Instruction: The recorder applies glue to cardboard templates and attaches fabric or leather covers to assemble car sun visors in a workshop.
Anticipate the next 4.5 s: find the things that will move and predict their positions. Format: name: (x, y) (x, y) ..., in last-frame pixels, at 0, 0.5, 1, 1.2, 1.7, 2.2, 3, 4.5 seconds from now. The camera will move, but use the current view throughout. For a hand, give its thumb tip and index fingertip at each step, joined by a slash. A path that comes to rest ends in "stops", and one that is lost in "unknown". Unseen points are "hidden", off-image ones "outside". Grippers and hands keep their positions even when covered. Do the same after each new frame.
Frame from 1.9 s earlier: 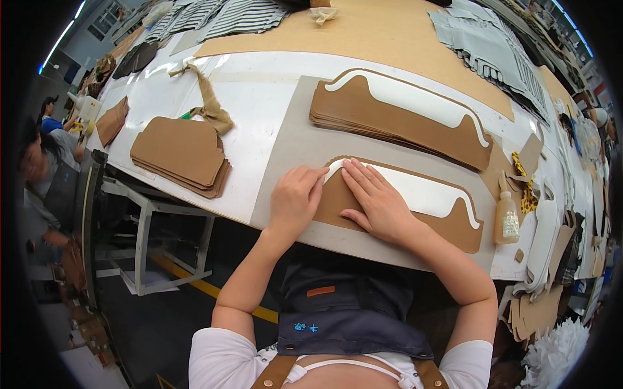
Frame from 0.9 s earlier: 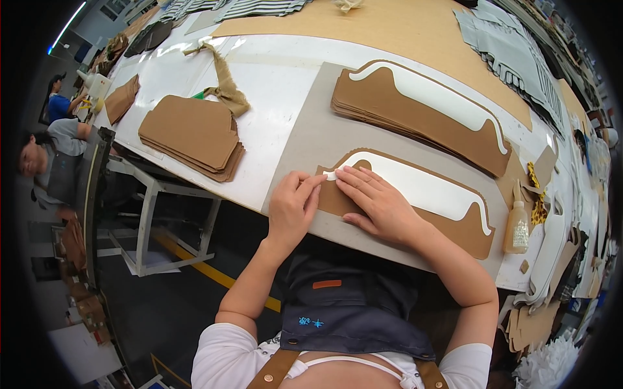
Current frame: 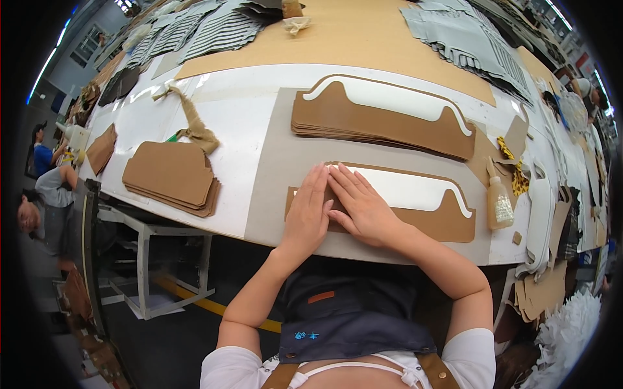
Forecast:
brown leather panel with white insert: (387, 200) (387, 200) (387, 200) (390, 204) (401, 201) (410, 157) (383, 116) (383, 116)
left hand: (327, 200)/(328, 169) (342, 208)/(326, 168) (294, 210)/(270, 179) (306, 199)/(295, 170) (358, 176)/(360, 153) (346, 119)/(338, 122) (266, 181)/(250, 154) (172, 176)/(177, 172)
right hand: (328, 216)/(330, 176) (418, 218)/(447, 183) (473, 218)/(479, 207) (473, 212)/(477, 211) (484, 209)/(488, 205) (500, 179)/(502, 177) (428, 171)/(426, 166) (421, 172)/(416, 169)

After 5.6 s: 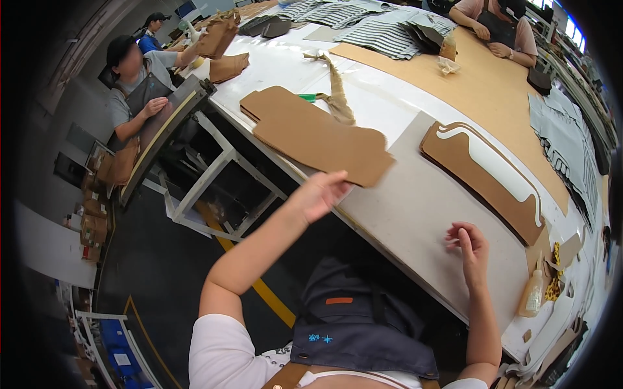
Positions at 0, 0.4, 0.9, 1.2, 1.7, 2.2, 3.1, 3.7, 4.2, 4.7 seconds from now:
stack of plain brown leather panels: (321, 141) (379, 194) (409, 216) (429, 191) (430, 223) (432, 226) (429, 213) (431, 210) stops
left hand: (344, 173)/(348, 170) (377, 222)/(389, 224) (352, 165)/(355, 164) (347, 161)/(349, 145) (379, 191)/(374, 158) (390, 203)/(384, 157) (356, 176)/(366, 175) (360, 170)/(364, 176) (364, 174)/(361, 172) (366, 173)/(367, 173)
right hand: (461, 229)/(452, 225) (431, 244)/(426, 227) (464, 268)/(463, 252) (498, 259)/(504, 241) (487, 252)/(498, 234) (493, 250)/(508, 239) (495, 254)/(502, 253) (492, 246)/(504, 239) (493, 250)/(501, 244) (494, 253)/(501, 248)

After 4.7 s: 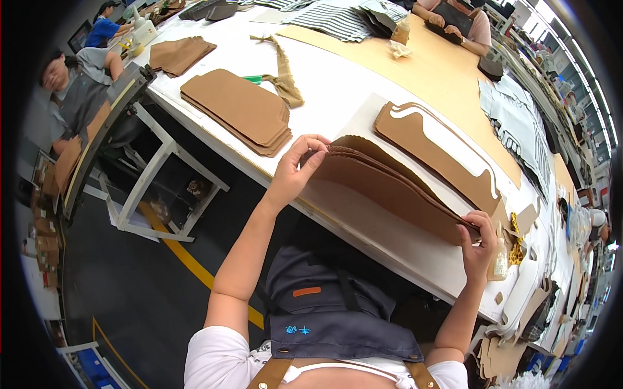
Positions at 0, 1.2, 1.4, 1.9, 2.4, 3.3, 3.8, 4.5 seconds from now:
stack of plain brown leather panels: (391, 185) (397, 195) (394, 191) (395, 188) (381, 182) (393, 188) (403, 195) (403, 200)
left hand: (323, 155)/(323, 155) (342, 154)/(343, 160) (340, 151)/(342, 161) (342, 149)/(346, 158) (315, 122)/(337, 151) (329, 162)/(333, 160) (330, 157)/(325, 152) (337, 171)/(341, 140)
right hand: (459, 226)/(466, 220) (445, 228)/(458, 212) (436, 224)/(440, 213) (427, 211)/(435, 205) (425, 206)/(433, 204) (405, 202)/(409, 188) (431, 212)/(439, 214) (471, 225)/(470, 210)

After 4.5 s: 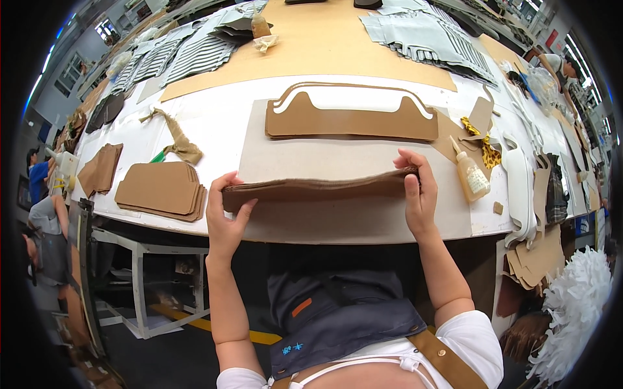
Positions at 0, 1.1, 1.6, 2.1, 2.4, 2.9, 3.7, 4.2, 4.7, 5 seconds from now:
stack of plain brown leather panels: (319, 189) (327, 171) (331, 178) (337, 178) (336, 175) (347, 176) (348, 181) stops
left hand: (250, 200)/(234, 173) (267, 180)/(253, 161) (258, 192)/(248, 184) (237, 186)/(246, 187) (230, 185)/(236, 178) (301, 180)/(297, 167) (345, 187)/(343, 177) stops
right hand: (407, 169)/(402, 152) (399, 165)/(410, 158) (417, 171)/(422, 167) (445, 159)/(439, 154) (437, 159)/(428, 168) (441, 170)/(428, 176) (422, 187)/(441, 166) (426, 186)/(434, 175) (424, 185)/(433, 185) (427, 184)/(433, 186)

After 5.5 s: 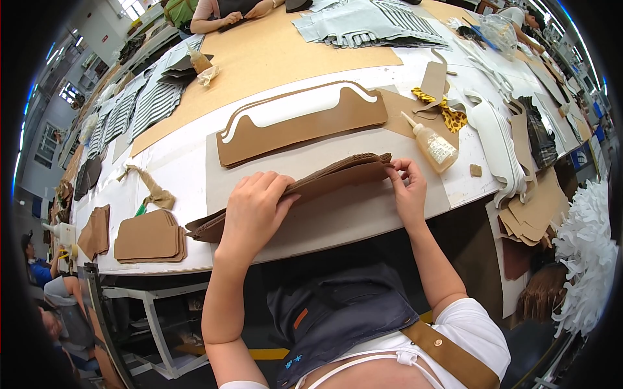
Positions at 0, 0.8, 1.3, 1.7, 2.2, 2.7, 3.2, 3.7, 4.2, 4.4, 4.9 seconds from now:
stack of plain brown leather panels: (302, 185) (303, 186) (301, 187) (293, 192) (278, 194) (265, 198) (255, 201) (271, 191) (271, 197) (268, 191) (304, 201)
tan cardboard template: hidden hidden hidden hidden hidden hidden hidden (178, 173) (178, 185) stops
left hand: (293, 197)/(288, 185) (293, 193)/(288, 180) (295, 192)/(290, 180) (274, 197)/(267, 186) (239, 210)/(230, 202) (222, 215)/(214, 207) (188, 216)/(192, 212) (155, 203)/(135, 196) (212, 225)/(207, 223) (204, 222)/(202, 220) (229, 209)/(233, 203)
right hand: (387, 166)/(391, 169) (387, 168)/(387, 147) (389, 166)/(390, 140) (384, 159)/(385, 138) (378, 157)/(382, 139) (342, 162)/(337, 148) (353, 160)/(342, 149) (355, 158)/(342, 149) (354, 162)/(346, 149) (360, 154)/(355, 144) (367, 159)/(369, 149)

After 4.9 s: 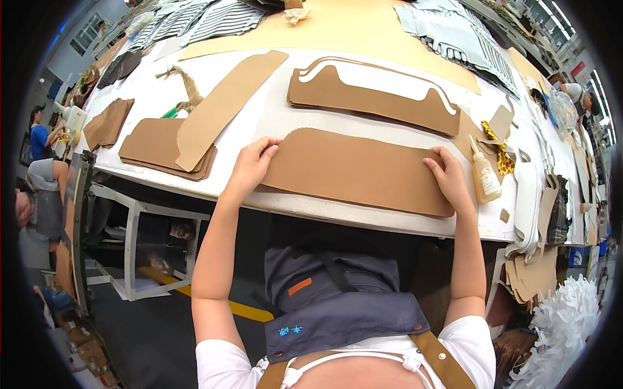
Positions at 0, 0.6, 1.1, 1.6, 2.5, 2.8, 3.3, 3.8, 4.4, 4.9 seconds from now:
stack of plain brown leather panels: (356, 171) (336, 164) stops
tan cardboard template: (225, 104) (225, 104) (225, 104) (225, 104) (225, 104) (225, 104) (225, 104) (225, 104) (200, 149) (125, 178)
left hand: (275, 147)/(280, 143) (325, 172)/(329, 142) (266, 179)/(270, 147) (276, 183)/(279, 150) (268, 146)/(253, 134) (271, 129)/(248, 118) (272, 154)/(245, 133) (262, 140)/(238, 128) (153, 194)/(156, 184) (99, 231)/(86, 213)
right hand: (426, 160)/(430, 153) (343, 187)/(352, 152) (422, 202)/(437, 167) (424, 208)/(431, 173) (422, 185)/(420, 157) (429, 195)/(426, 167) (431, 220)/(427, 193) (424, 223)/(419, 192) (185, 247)/(153, 175) (112, 223)/(84, 197)

